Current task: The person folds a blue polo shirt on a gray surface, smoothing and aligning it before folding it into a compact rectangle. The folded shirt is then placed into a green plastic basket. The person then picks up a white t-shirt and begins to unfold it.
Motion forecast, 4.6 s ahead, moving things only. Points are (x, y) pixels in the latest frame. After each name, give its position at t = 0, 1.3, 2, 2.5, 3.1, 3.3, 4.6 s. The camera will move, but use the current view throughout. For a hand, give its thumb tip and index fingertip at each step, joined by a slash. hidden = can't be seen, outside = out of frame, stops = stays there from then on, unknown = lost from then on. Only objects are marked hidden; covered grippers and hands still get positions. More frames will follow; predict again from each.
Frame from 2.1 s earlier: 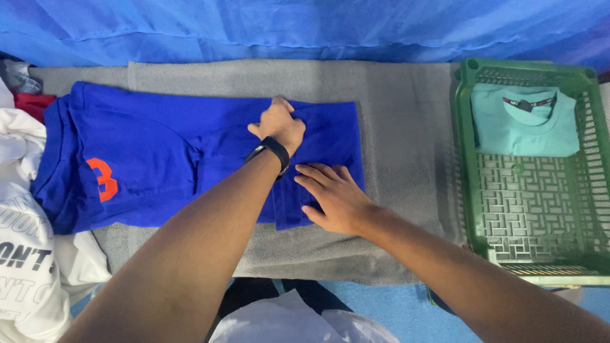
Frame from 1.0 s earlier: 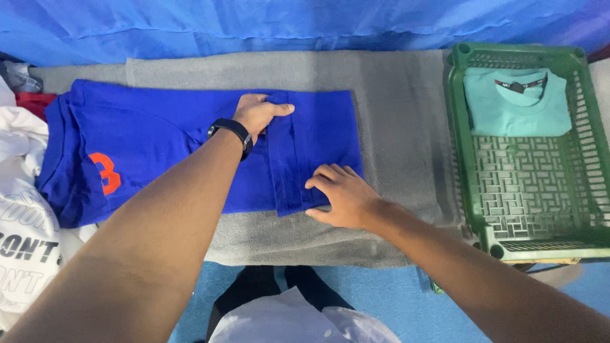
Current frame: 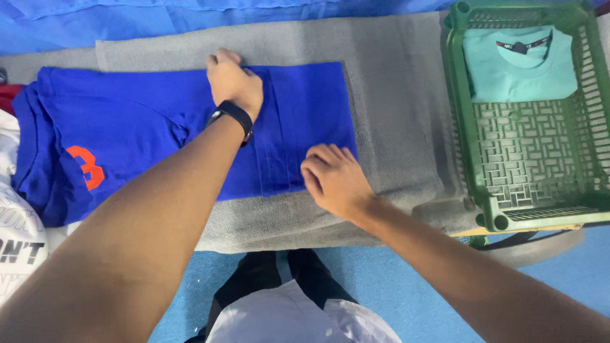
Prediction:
blue polo shirt: (186, 138) (195, 135) (202, 136) (219, 133) (260, 137) (233, 141) (207, 138)
left hand: (241, 69)/(236, 58) (299, 99)/(292, 72) (337, 172)/(333, 155) (365, 148)/(359, 135) (405, 152)/(398, 135) (350, 156)/(334, 137) (209, 156)/(187, 139)
right hand: (304, 173)/(305, 167) (337, 135)/(341, 132) (333, 101)/(335, 106) (354, 77)/(353, 67) (392, 63)/(391, 52) (345, 61)/(351, 44) (214, 120)/(220, 115)

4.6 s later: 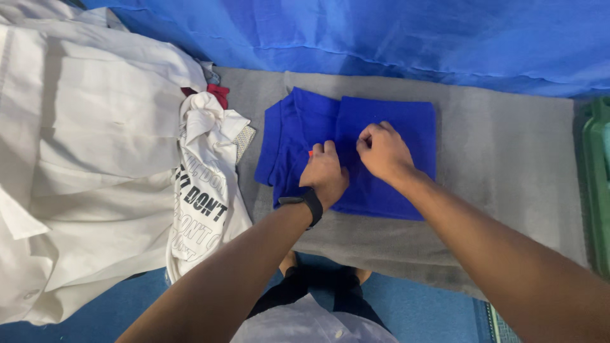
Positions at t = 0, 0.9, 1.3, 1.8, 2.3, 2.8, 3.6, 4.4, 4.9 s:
blue polo shirt: (347, 155) (388, 161) (401, 166) (392, 162) (376, 159) (367, 154) (358, 158) (359, 154) (356, 160)
left hand: (343, 170)/(329, 152) (511, 174)/(503, 134) (519, 173)/(510, 148) (475, 178)/(457, 139) (446, 150)/(435, 138) (406, 134)/(403, 141) (389, 146)/(373, 143) (431, 152)/(420, 118) (417, 149)/(396, 114)
right hand: (360, 142)/(363, 140) (497, 120)/(483, 131) (540, 165)/(530, 162) (528, 170)/(537, 162) (480, 143)/(488, 122) (407, 156)/(413, 145) (411, 164)/(434, 132) (415, 159)/(433, 128) (423, 138)/(441, 113)

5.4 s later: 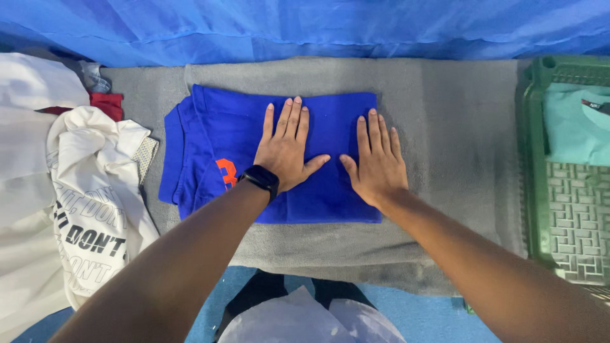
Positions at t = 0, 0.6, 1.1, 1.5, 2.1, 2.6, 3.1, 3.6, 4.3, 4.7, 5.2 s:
blue polo shirt: (274, 158) (279, 153) (273, 153) (252, 150) (225, 148) (215, 151) (223, 149) (227, 152) (230, 156) (223, 157) (218, 152)
left hand: (328, 156)/(304, 107) (326, 202)/(297, 153) (302, 176)/(300, 141) (278, 158)/(274, 131) (176, 102)/(228, 115) (176, 125)/(190, 120) (193, 122)/(180, 116) (188, 77)/(190, 78) (192, 75)/(186, 76) (193, 78)/(185, 78) (217, 124)/(197, 89)
right hand: (343, 156)/(366, 118) (350, 192)/(381, 155) (353, 150)/(358, 147) (299, 130)/(306, 121) (197, 126)/(236, 101) (184, 159)/(205, 125) (211, 150)/(230, 109) (210, 136)/(232, 96) (221, 127)/(243, 90) (220, 129)/(244, 93) (217, 140)/(238, 103)

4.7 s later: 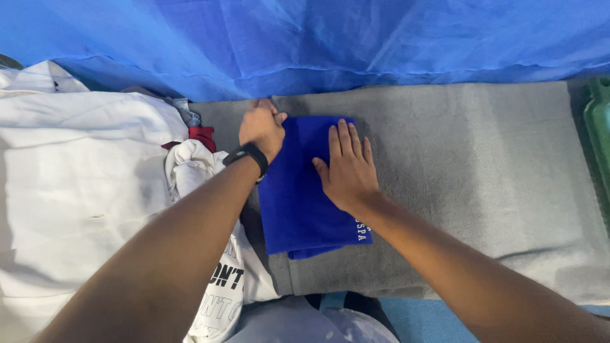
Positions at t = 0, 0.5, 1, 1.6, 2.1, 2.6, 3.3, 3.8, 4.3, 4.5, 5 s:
blue polo shirt: (313, 186) (310, 182) (311, 183) (316, 179) (397, 104) (387, 167) (372, 182) (376, 181) (371, 185) stops
left hand: (282, 114)/(273, 114) (311, 155)/(290, 124) (308, 168)/(288, 135) (307, 149)/(282, 140) (352, 83)/(374, 85) (310, 133)/(341, 131) (379, 154)/(375, 141) (418, 180)/(418, 168) (399, 164)/(395, 160) (394, 164)/(390, 155) (393, 166)/(387, 155)
right hand: (317, 160)/(337, 127) (311, 170)/(328, 136) (323, 165)/(359, 141) (325, 169)/(328, 155) (413, 112)/(422, 72) (403, 213)/(379, 184) (388, 173)/(387, 167) (422, 153)/(409, 153) (415, 163)/(412, 163) (418, 164)/(433, 145) (407, 177)/(420, 143)

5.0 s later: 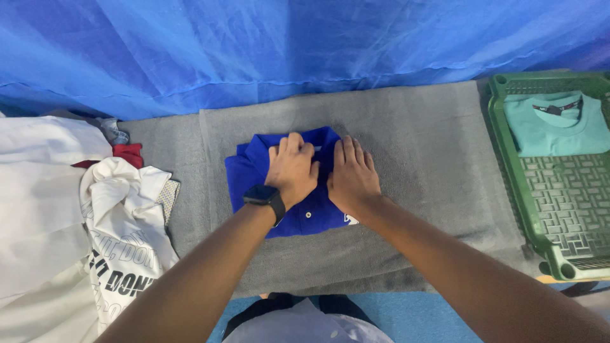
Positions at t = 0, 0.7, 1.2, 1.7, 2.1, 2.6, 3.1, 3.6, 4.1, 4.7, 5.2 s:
left hand: (315, 165)/(311, 155) (287, 186)/(260, 155) (250, 168)/(228, 151) (241, 158)/(239, 156) (240, 159)/(236, 152) (310, 172)/(306, 157) (335, 180)/(324, 172) (328, 176)/(313, 168) (322, 160)/(317, 153) (306, 168)/(270, 138) (289, 168)/(266, 139)
right hand: (333, 174)/(342, 140) (297, 205)/(318, 159) (312, 186)/(330, 151) (350, 155)/(352, 152) (355, 155)/(362, 144) (324, 163)/(323, 155) (338, 148)/(343, 145) (337, 156)/(346, 146) (327, 158)/(331, 135) (309, 160)/(333, 130) (312, 160)/(332, 130)

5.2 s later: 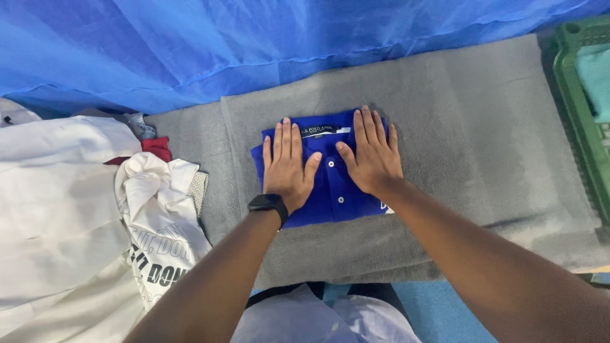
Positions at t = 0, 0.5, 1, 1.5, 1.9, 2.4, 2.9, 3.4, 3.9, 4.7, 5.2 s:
blue polo shirt: (324, 170) (325, 169) (327, 169) (333, 164) (360, 163) (464, 140) (557, 152) outside outside outside outside
left hand: (316, 155)/(291, 125) (257, 161)/(237, 151) (284, 167)/(285, 170) (277, 156)/(297, 158) (287, 153)/(312, 151) (362, 93)/(400, 105) (465, 91)/(497, 108) (585, 121)/(598, 145) outside/(597, 153) outside/(597, 152) outside
right hand: (340, 144)/(360, 111) (379, 147)/(410, 125) (375, 169)/(383, 164) (380, 158)/(375, 159) (415, 161)/(397, 153) (554, 150)/(520, 126) outside/(609, 143) outside outside outside outside

